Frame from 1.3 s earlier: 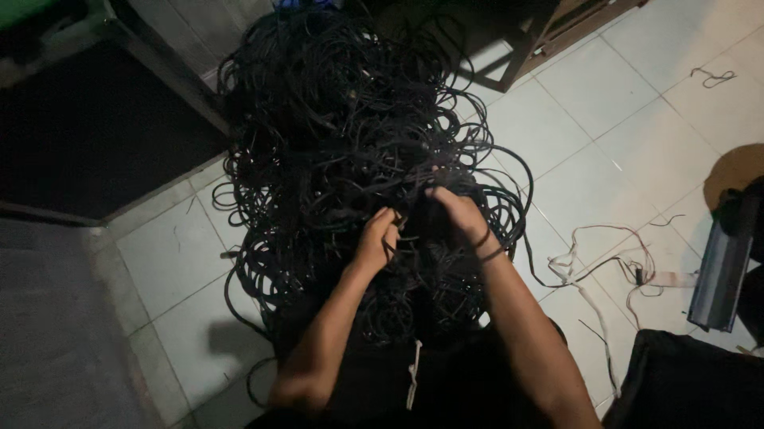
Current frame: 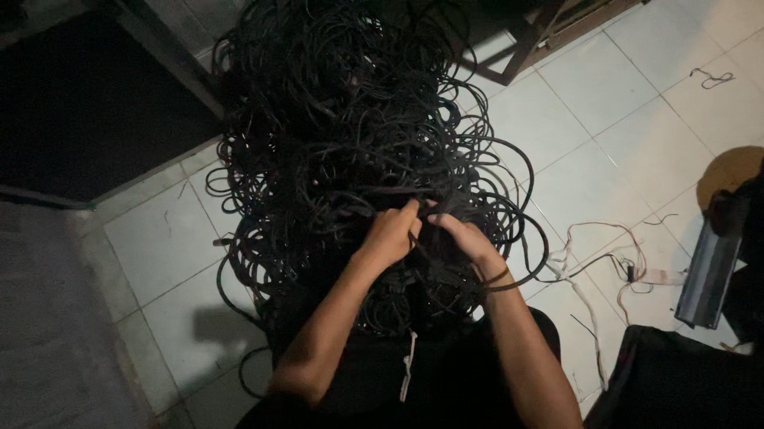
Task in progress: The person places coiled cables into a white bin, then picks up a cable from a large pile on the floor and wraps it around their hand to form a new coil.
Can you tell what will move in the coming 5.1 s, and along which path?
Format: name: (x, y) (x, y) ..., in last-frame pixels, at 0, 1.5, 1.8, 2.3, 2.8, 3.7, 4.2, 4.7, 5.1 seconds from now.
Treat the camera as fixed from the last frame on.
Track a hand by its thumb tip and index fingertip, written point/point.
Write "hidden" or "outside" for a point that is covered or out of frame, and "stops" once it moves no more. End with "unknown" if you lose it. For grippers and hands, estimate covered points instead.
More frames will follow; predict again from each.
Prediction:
coil of black cable: (460, 220) (479, 210) (493, 210) (495, 209) (492, 216) (493, 220) (467, 233) (461, 226) (470, 230)
bunch of tangled black cable strands: (396, 197) (425, 186) (422, 171) (418, 182) (422, 185) (416, 191) (410, 193) (405, 191) (409, 181)
left hand: (418, 218)/(413, 212) (428, 197)/(422, 178) (422, 180)/(416, 162) (456, 244)/(425, 238) (425, 208)/(424, 223) (419, 219)/(416, 236) (423, 235)/(418, 251) (417, 221)/(410, 209) (415, 199)/(400, 206)
right hand: (434, 216)/(426, 210) (443, 210)/(446, 200) (480, 208)/(469, 201) (491, 206)/(476, 190) (459, 228)/(459, 210) (463, 204)/(461, 196) (459, 210)/(448, 202) (466, 202)/(453, 198) (453, 215)/(445, 202)

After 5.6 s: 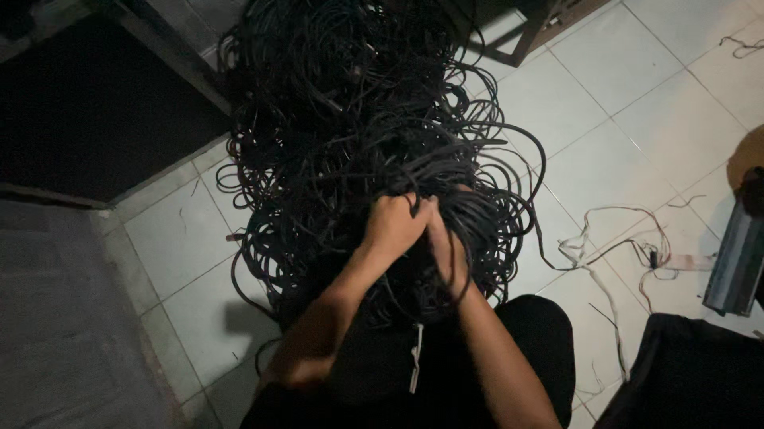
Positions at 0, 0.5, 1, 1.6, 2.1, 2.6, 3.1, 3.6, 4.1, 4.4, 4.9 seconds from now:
coil of black cable: (469, 219) (478, 205) (479, 219) (459, 235) (460, 215) (447, 231) (485, 207) (493, 197) (461, 225) (454, 229) (449, 216)
bunch of tangled black cable strands: (412, 178) (411, 178) (413, 187) (418, 186) (396, 210) (383, 206) (394, 196) (388, 223) (393, 190) (373, 176) (369, 172)
left hand: (431, 199)/(415, 210) (427, 206)/(419, 221) (433, 267)/(396, 259) (386, 215)/(421, 177) (369, 244)/(385, 206) (367, 224)/(371, 201) (370, 197)/(372, 193) (352, 232)/(364, 222) (378, 194)/(381, 179) (347, 186)/(346, 169) (344, 183)/(338, 167)
right hand: (431, 202)/(417, 212) (438, 182)/(435, 204) (461, 199)/(455, 192) (421, 242)/(425, 237) (426, 216)/(425, 227) (438, 217)/(428, 214) (484, 179)/(474, 180) (487, 168)/(472, 171) (423, 233)/(427, 230) (420, 233)/(432, 206) (414, 221)/(426, 189)

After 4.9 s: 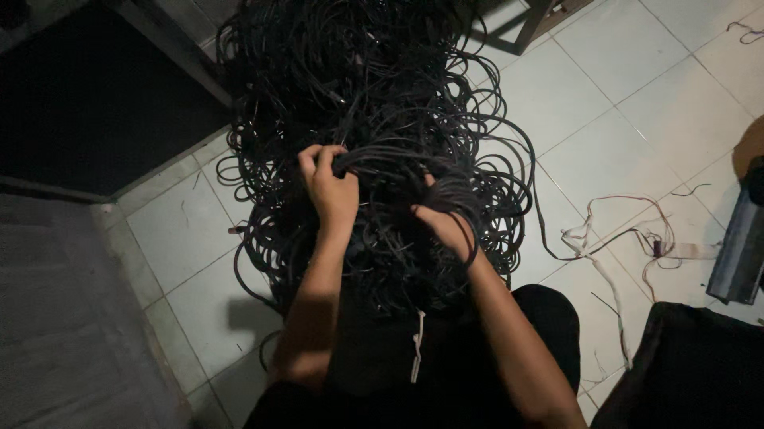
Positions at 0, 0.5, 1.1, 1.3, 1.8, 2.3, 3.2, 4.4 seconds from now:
coil of black cable: (454, 203) (454, 198) (457, 216) (456, 222) (454, 212) (452, 210) (464, 231) (465, 242)
bunch of tangled black cable strands: (372, 158) (372, 171) (383, 188) (384, 191) (377, 184) (379, 185) (391, 189) (395, 210)
left hand: (347, 170)/(342, 153) (353, 190)/(341, 166) (391, 193)/(391, 190) (393, 193)/(380, 200) (377, 193)/(377, 193) (383, 198)/(383, 194) (403, 202)/(402, 201) (412, 230)/(406, 228)
right hand: (418, 209)/(430, 176) (423, 193)/(420, 194) (422, 220)/(417, 200) (420, 216)/(417, 210) (438, 194)/(433, 201) (419, 199)/(415, 207) (429, 248)/(425, 245) (435, 246)/(437, 257)

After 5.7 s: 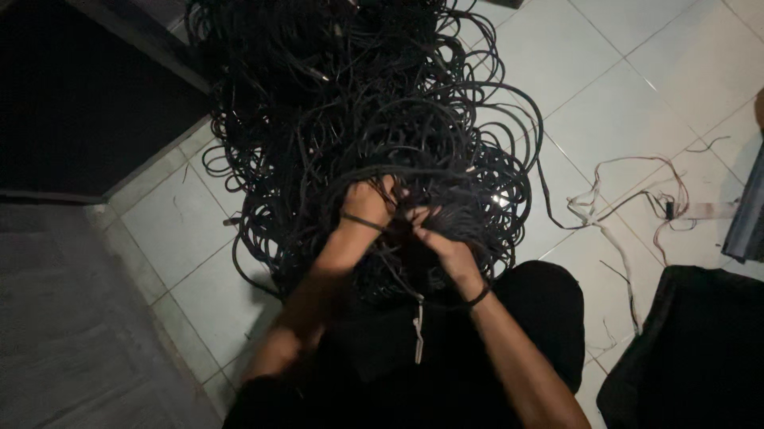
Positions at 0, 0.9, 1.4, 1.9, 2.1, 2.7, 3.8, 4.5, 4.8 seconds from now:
coil of black cable: (458, 222) (478, 219) (437, 223) (438, 216) (444, 212) (443, 194) (453, 204) (457, 191) (449, 199)
bunch of tangled black cable strands: (384, 179) (374, 177) (364, 187) (368, 188) (373, 188) (372, 182) (376, 169) (379, 165) (378, 162)
left hand: (396, 191)/(391, 187) (374, 191)/(374, 190) (369, 206)/(372, 203) (379, 222)/(379, 223) (384, 223)/(384, 225) (384, 216)/(382, 218) (382, 179)/(383, 178) (394, 202)/(386, 180) (390, 191)/(381, 174)
right hand: (419, 232)/(414, 228) (441, 211)/(446, 201) (398, 232)/(407, 189) (403, 198)/(403, 186) (411, 206)/(404, 186) (409, 217)/(413, 203) (419, 225)/(430, 199) (422, 197)/(425, 194) (412, 212)/(423, 182)

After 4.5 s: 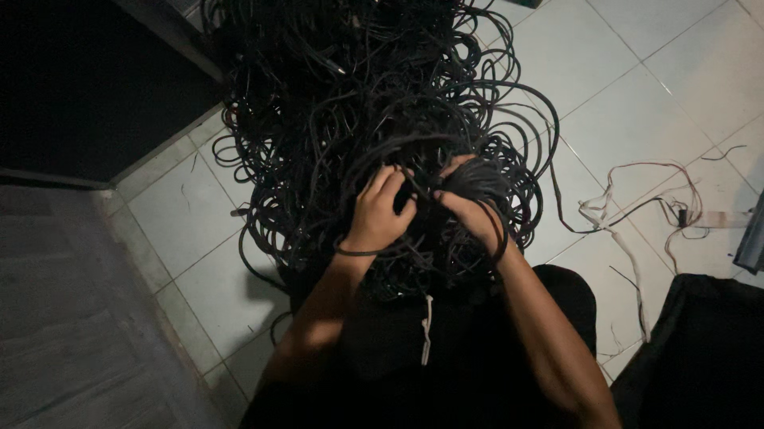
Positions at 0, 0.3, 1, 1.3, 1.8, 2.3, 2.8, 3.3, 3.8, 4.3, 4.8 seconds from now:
coil of black cable: (474, 187) (466, 195) (460, 221) (455, 220) (455, 225) (446, 232) (457, 211) (488, 200) (511, 195) (508, 187) (521, 193)
bunch of tangled black cable strands: (396, 157) (395, 155) (400, 155) (396, 155) (394, 154) (393, 157) (397, 165) (407, 163) (416, 160) (401, 142) (382, 121)
left hand: (410, 196)/(404, 173) (406, 185)/(398, 167) (399, 179)/(394, 178) (393, 182)/(393, 175) (392, 176)/(396, 166) (393, 184)/(394, 171) (399, 188)/(395, 170) (421, 197)/(410, 168) (428, 182)/(409, 180) (408, 167)/(394, 154) (371, 143)/(388, 138)
right hand: (439, 192)/(441, 189) (428, 207)/(440, 177) (418, 225)/(425, 184) (414, 224)/(421, 185) (411, 230)/(417, 189) (408, 235)/(414, 191) (422, 239)/(432, 224) (459, 217)/(455, 218) (474, 216)/(482, 220) (470, 211)/(473, 210) (469, 227)/(476, 217)

